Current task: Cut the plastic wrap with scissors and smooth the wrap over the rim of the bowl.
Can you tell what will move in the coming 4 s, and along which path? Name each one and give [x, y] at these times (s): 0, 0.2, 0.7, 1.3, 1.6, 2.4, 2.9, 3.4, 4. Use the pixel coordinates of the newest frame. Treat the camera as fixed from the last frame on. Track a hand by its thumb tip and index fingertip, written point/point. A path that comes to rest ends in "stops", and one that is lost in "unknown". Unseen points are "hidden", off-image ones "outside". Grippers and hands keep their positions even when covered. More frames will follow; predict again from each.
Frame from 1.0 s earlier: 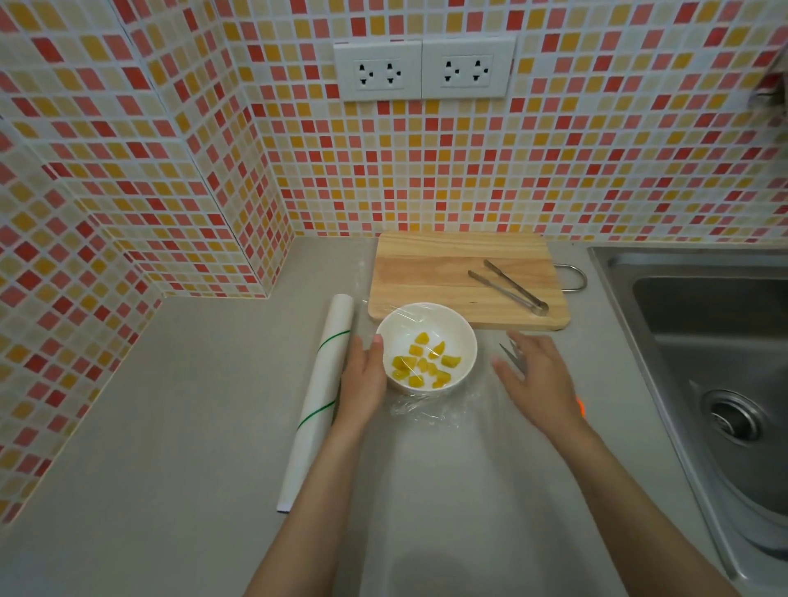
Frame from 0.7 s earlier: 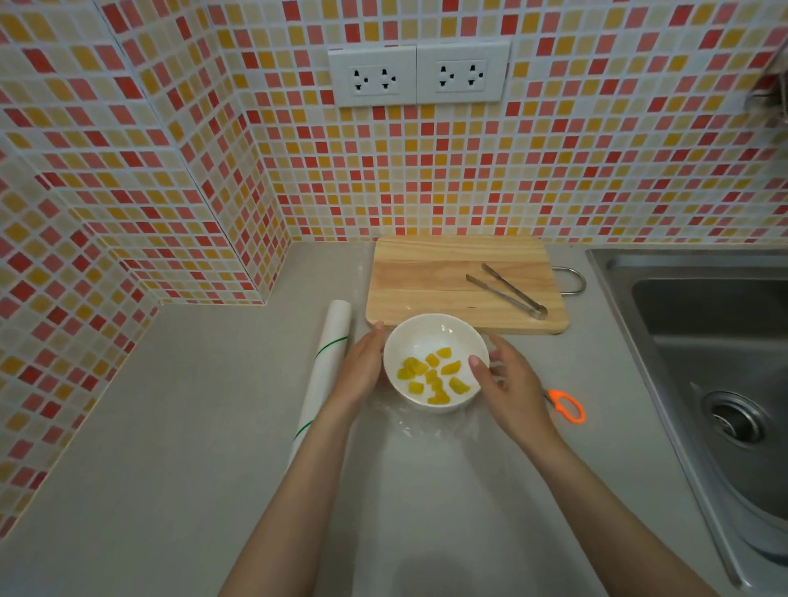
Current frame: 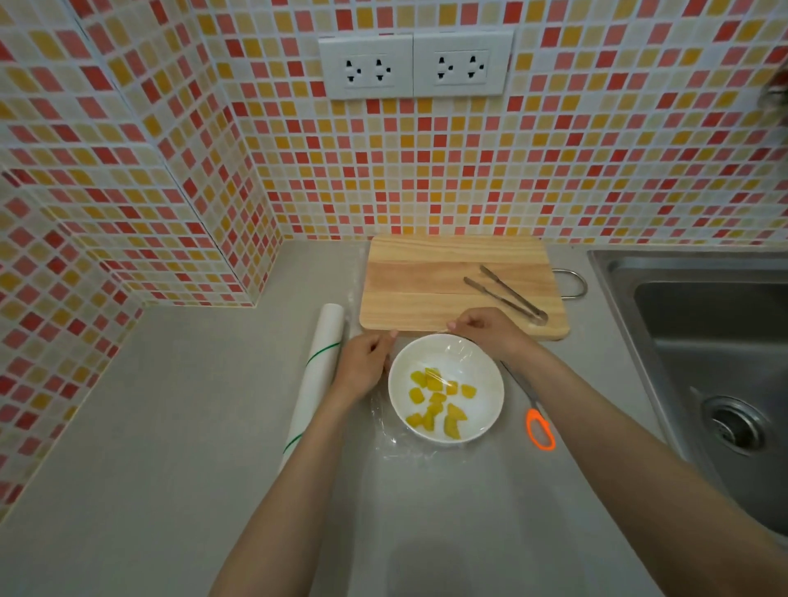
white bowl of yellow fruit pieces: [446, 388] [446, 388] [445, 389] [445, 391] [448, 390] [447, 380] [449, 374] [448, 371] [445, 363]
clear plastic wrap sheet: [437, 391] [438, 391] [439, 394] [441, 396] [446, 394] [447, 380] [449, 374] [448, 371] [445, 363]
left hand: [394, 332]/[384, 364] [392, 329]/[386, 361] [400, 336]/[387, 365] [399, 346]/[398, 333] [374, 359]/[382, 338] [348, 362]/[352, 348] [389, 354]/[394, 342] [384, 349]/[402, 332] [395, 343]/[408, 321]
right hand: [447, 326]/[457, 338] [458, 322]/[463, 337] [460, 332]/[458, 350] [472, 328]/[468, 336] [515, 318]/[482, 316] [511, 356]/[476, 345] [506, 338]/[475, 329] [510, 318]/[485, 310] [505, 331]/[479, 316]

